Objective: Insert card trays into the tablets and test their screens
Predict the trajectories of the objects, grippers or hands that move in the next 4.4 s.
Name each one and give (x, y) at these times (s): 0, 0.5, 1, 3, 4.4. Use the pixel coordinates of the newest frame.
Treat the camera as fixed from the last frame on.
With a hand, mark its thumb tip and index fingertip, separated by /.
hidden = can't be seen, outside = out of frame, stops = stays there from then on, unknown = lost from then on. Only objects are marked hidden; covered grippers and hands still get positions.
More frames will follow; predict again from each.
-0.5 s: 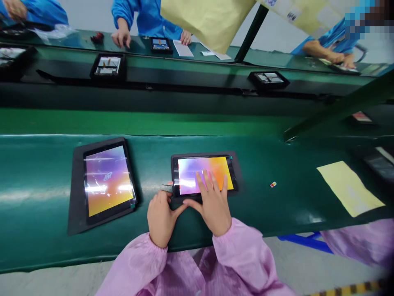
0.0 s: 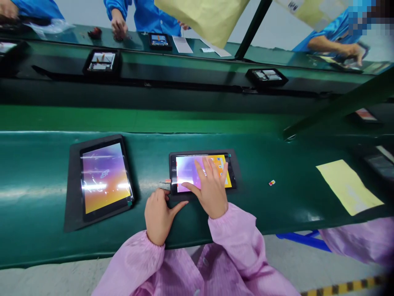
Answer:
black tablet: (106, 178) (106, 178) (106, 178) (143, 177) (90, 213)
card tray with orange card: (167, 181) (168, 180) (191, 137) stops
card tray with red and white card: (272, 183) (272, 183) (272, 183) (282, 182) (81, 179)
left hand: (187, 200)/(169, 196) (187, 200)/(169, 196) (175, 164)/(167, 161) (140, 174)/(127, 144) (23, 184)/(49, 182)
right hand: (182, 184)/(194, 162) (187, 205)/(194, 181) (236, 182)/(237, 171) (281, 181)/(280, 175) (69, 191)/(28, 205)

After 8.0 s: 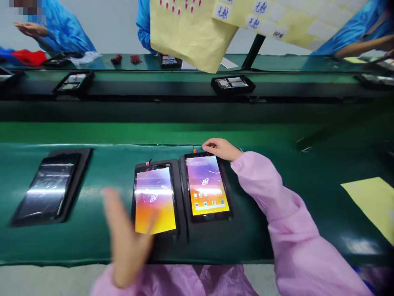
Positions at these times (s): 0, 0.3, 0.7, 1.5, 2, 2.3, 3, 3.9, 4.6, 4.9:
black tablet: (207, 186) (207, 186) (209, 192) (210, 191) (209, 190) (210, 190) (213, 120) (319, 145) stops
black tablet: (155, 200) (155, 200) (155, 200) (155, 200) (155, 200) (155, 200) (155, 200) (205, 191) stops
card tray with orange card: (195, 151) (195, 150) (195, 155) hidden hidden (209, 134) (255, 166) (254, 190) (258, 190) (258, 190)
black foam pad: (177, 201) (177, 201) (177, 201) (177, 201) (177, 201) (177, 201) (177, 201) (221, 192) (208, 246) (208, 246)
right hand: (204, 151)/(204, 152) (194, 150)/(196, 153) (193, 156)/(196, 157) (193, 157)/(195, 158) (193, 155)/(196, 156) (209, 129)/(208, 131) (257, 167)/(259, 167) (259, 187)/(259, 191) (192, 201)/(199, 180) (193, 239)/(202, 204)

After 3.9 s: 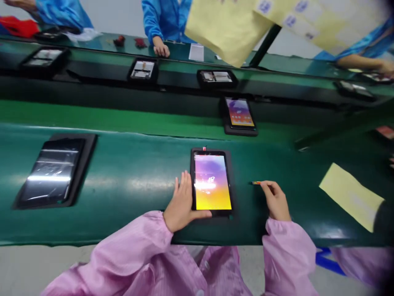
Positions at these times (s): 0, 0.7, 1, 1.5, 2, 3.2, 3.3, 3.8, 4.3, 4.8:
black tablet: (211, 182) (210, 183) (211, 183) (211, 183) (219, 181) (230, 189) stops
card tray with red and white card: (204, 149) (204, 149) (204, 149) (204, 149) (204, 149) (225, 153) (227, 154) (227, 155) (226, 152) (226, 152)
black foam pad: (229, 183) (228, 224) stops
left hand: (210, 211)/(191, 170) (193, 145)/(199, 150) (193, 145)/(200, 150) (191, 145)/(198, 149) (207, 136)/(220, 144) (221, 150)/(242, 141) (228, 156)/(249, 143) (223, 162)/(245, 158) (222, 156)/(242, 153) (226, 158)/(243, 154)
right hand: (261, 180)/(260, 183) (200, 190)/(206, 171) (201, 223)/(210, 193) (211, 216)/(242, 186) (217, 202)/(252, 171) (244, 168)/(241, 170) (246, 172)/(243, 175) (246, 178)/(243, 177) (242, 169)/(242, 176) (244, 169)/(239, 175)

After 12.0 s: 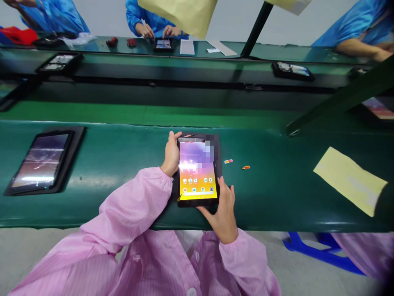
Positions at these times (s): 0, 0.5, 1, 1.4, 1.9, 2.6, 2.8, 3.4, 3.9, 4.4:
black tablet: (197, 170) (199, 166) (199, 117) (211, 100) stops
black tablet: (41, 162) (41, 162) (80, 161) (103, 160) (176, 174) (176, 150) (181, 157) (170, 174) (147, 169) (142, 167)
card tray with orange card: (246, 168) (246, 168) (246, 168) (246, 168) (246, 167) (247, 168) (246, 162) (204, 158) (174, 158) (175, 159)
black foam pad: (218, 160) (218, 160) (194, 132) (212, 116) stops
black foam pad: (71, 157) (71, 157) (104, 157) (124, 157) (200, 179) (177, 199) stops
left hand: (171, 131)/(183, 133) (167, 141)/(166, 132) unknown
right hand: (197, 203)/(221, 179) (202, 207)/(232, 178) (183, 137)/(208, 114) (183, 146)/(195, 130) (237, 165)/(243, 161) (243, 162)/(248, 168) (251, 156)/(254, 161) (202, 155)/(198, 154) (157, 156)/(156, 159) (152, 157)/(155, 163)

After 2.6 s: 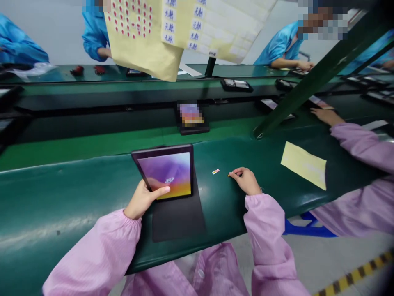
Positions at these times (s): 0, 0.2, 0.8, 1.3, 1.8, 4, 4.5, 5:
black tablet: (167, 174) (173, 181) (165, 218) (139, 224) (133, 221) (177, 204) (172, 183) (168, 183)
black tablet: (9, 132) (9, 132) (9, 132) (9, 132) (9, 132) hidden hidden (28, 217)
card tray with orange card: (232, 173) (231, 170) (197, 185) (171, 189) (171, 189) (161, 153) stops
left hand: (171, 187)/(166, 185) (174, 194)/(170, 184) (166, 209)/(176, 202) (140, 198)/(145, 198) (139, 198)/(142, 198) unknown
right hand: (228, 170)/(233, 174) (233, 165)/(237, 168) (198, 191)/(195, 193) (159, 200)/(159, 203) (154, 201)/(157, 205) (178, 252)/(189, 207) (177, 221)/(191, 181) (161, 196)/(172, 168)

